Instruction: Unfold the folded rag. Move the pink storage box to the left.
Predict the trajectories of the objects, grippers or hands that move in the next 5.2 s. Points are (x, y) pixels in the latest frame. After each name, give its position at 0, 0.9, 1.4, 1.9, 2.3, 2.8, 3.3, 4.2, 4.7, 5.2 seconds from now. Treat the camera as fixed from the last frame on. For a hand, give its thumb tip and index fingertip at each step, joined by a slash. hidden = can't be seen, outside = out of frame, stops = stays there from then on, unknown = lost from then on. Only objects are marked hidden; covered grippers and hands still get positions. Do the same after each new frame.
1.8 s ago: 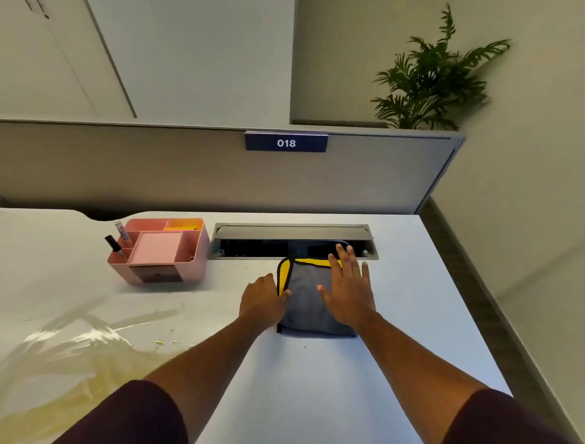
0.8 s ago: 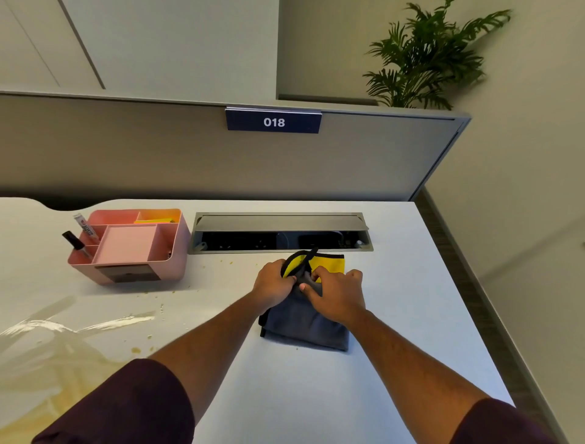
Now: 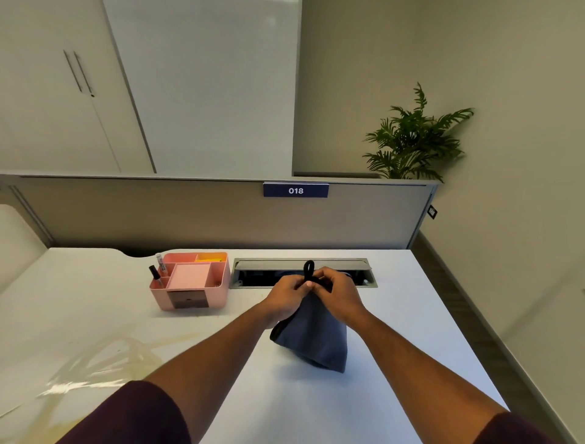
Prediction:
grey and yellow rag: (313, 328) (301, 347) (269, 327) (257, 281) (272, 415) outside (294, 426) (290, 419) (278, 353) (284, 328)
left hand: (309, 282)/(316, 289) (306, 303)/(306, 275) (231, 291)/(224, 287) (217, 229)/(219, 217) (229, 428)/(234, 414) (254, 401)/(255, 395) (275, 420)/(275, 388) (233, 375)/(231, 346) (195, 311)/(191, 286) (183, 304)/(187, 286)
right hand: (309, 286)/(311, 278) (307, 311)/(304, 293) (285, 280)/(289, 270) (299, 224)/(299, 216) (324, 417)/(320, 405) (327, 417)/(325, 410) (307, 400)/(315, 370) outside/(263, 427) (294, 324)/(285, 337) (258, 324)/(282, 305)

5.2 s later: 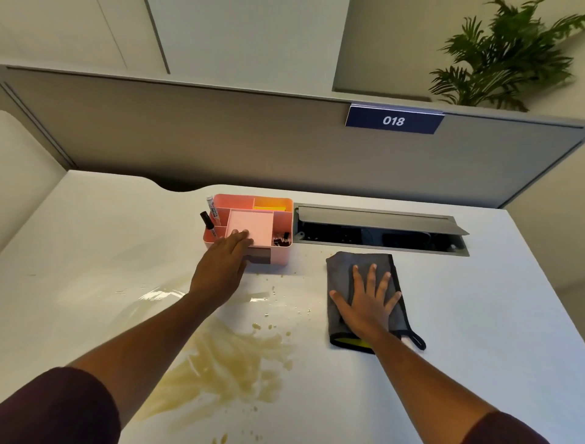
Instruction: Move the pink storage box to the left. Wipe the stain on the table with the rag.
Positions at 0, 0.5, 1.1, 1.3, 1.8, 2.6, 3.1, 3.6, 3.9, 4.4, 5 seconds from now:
grey and yellow rag: (366, 300) (366, 300) (349, 275) (333, 276) (288, 279) (259, 282) (212, 263) (259, 258) (176, 280) (190, 264) (126, 272)
pink storage box: (250, 229) (251, 228) (251, 230) (249, 229) (197, 209) (134, 195) (139, 191) stops
left hand: (245, 263)/(248, 240) (233, 260)/(230, 242) (246, 241)/(233, 242) (237, 250)/(235, 230) (171, 232)/(181, 211) (112, 218)/(117, 198) (114, 214)/(118, 195) (73, 280)/(70, 263) (3, 321)/(4, 303) outside outside
right hand: (332, 290)/(356, 268) (335, 288)/(356, 264) (320, 265)/(335, 243) (305, 266)/(316, 244) (254, 267)/(267, 244) (222, 266)/(243, 247) (171, 260)/(181, 238) (220, 251)/(234, 230) (132, 286)/(142, 260) (138, 263)/(155, 238) (66, 276)/(84, 248)

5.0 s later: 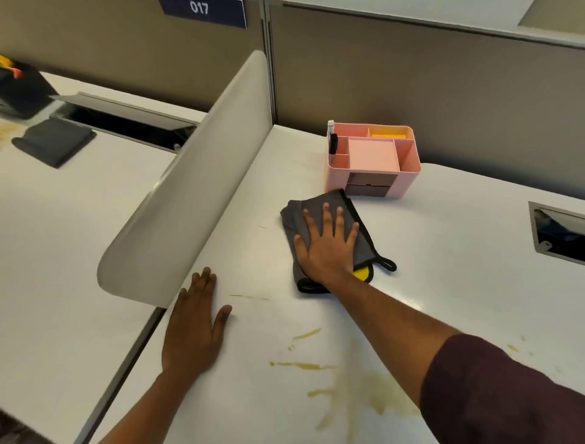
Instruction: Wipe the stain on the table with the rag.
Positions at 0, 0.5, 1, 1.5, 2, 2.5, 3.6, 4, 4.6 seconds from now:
grey and yellow rag: (327, 242) (271, 249) (280, 340) (357, 433) (397, 401) (378, 409) (418, 361) outside (303, 428)
left hand: (225, 304)/(210, 274) (220, 303)/(201, 270) (260, 381)/(246, 347) outside (242, 359)/(237, 338) (229, 359)/(220, 321) (236, 363)/(223, 318) (247, 369)/(247, 322) (268, 348)/(272, 309)
right hand: (299, 236)/(308, 210) (248, 268)/(234, 242) (265, 384)/(244, 358) outside (454, 299)/(458, 279) (333, 428)/(340, 360) (386, 332)/(412, 304) (287, 439)/(309, 385) (265, 418)/(296, 369)

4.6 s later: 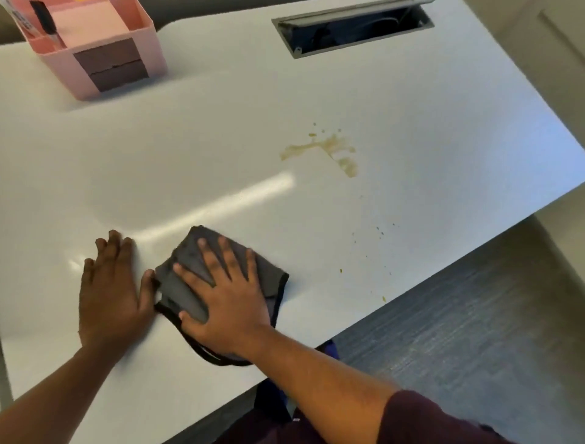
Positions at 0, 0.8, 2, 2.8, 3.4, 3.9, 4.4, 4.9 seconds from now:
grey and yellow rag: (219, 293) (293, 294) (387, 162) (347, 188) (254, 202) (325, 123) (314, 208) (335, 154)
left hand: (147, 272)/(125, 245) (200, 235)/(177, 210) (188, 209)/(152, 188) (181, 211)/(156, 189) (173, 212)/(159, 187) (181, 212)/(159, 183) (186, 204)/(148, 176) (232, 176)/(212, 155)
right hand: (186, 315)/(181, 264) (262, 303)/(262, 259) (369, 143)/(385, 127) (331, 183)/(323, 154) (230, 224)/(215, 185) (284, 111)/(303, 88) (286, 217)/(282, 179) (297, 158)/(311, 126)

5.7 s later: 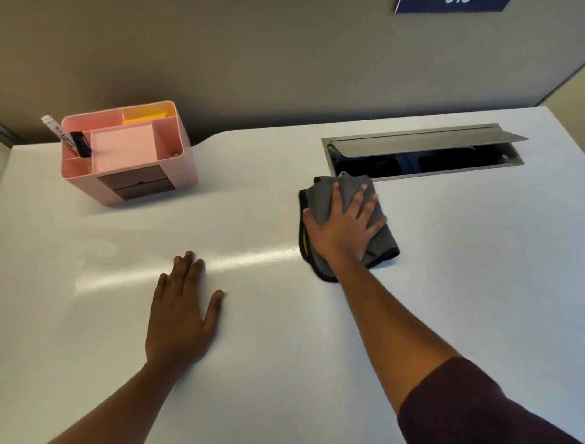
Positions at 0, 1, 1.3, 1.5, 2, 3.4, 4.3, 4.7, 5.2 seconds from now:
grey and yellow rag: (346, 226) (282, 174) (253, 239) (267, 219) (241, 242) (109, 315) (129, 378) (242, 297) (162, 420)
left hand: (215, 292)/(197, 261) (214, 292)/(194, 261) (216, 293)/(194, 261) (213, 290)/(191, 258) (37, 345)/(13, 311) outside (18, 418)/outside (52, 436)/(27, 384) (115, 411)/(104, 400)
right hand: (299, 213)/(331, 188) (243, 178)/(256, 146) (224, 248)/(221, 211) (229, 213)/(246, 178) (185, 242)/(208, 204) (79, 320)/(76, 273) (89, 409)/(80, 352) (198, 289)/(225, 250) (167, 381)/(184, 334)

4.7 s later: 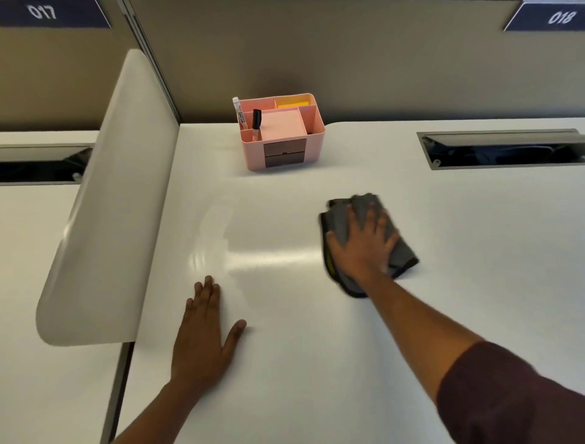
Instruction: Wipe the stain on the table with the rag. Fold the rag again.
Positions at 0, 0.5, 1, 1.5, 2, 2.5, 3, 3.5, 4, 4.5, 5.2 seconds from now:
grey and yellow rag: (366, 244) (319, 319) (339, 319) (337, 317) (342, 317) (333, 297) (338, 261) (326, 287) (331, 269) (366, 281) (341, 299)
left hand: (240, 320)/(212, 286) (292, 304)/(279, 298) (304, 283)/(291, 287) (277, 269)/(289, 285) (313, 278)/(310, 282) (316, 257)/(317, 255) (298, 221)/(299, 212) (338, 232)/(334, 218) (319, 226)/(342, 226) (308, 215)/(327, 218) (350, 327)/(344, 286)
right hand: (331, 233)/(350, 207) (322, 291)/(327, 262) (418, 273)/(406, 273) (306, 305)/(309, 302) (319, 302)/(323, 303) (359, 269)/(356, 279) (376, 212)/(373, 208) (329, 239)/(321, 233) (381, 249)/(388, 229) (417, 229)/(425, 223) (361, 312)/(360, 280)

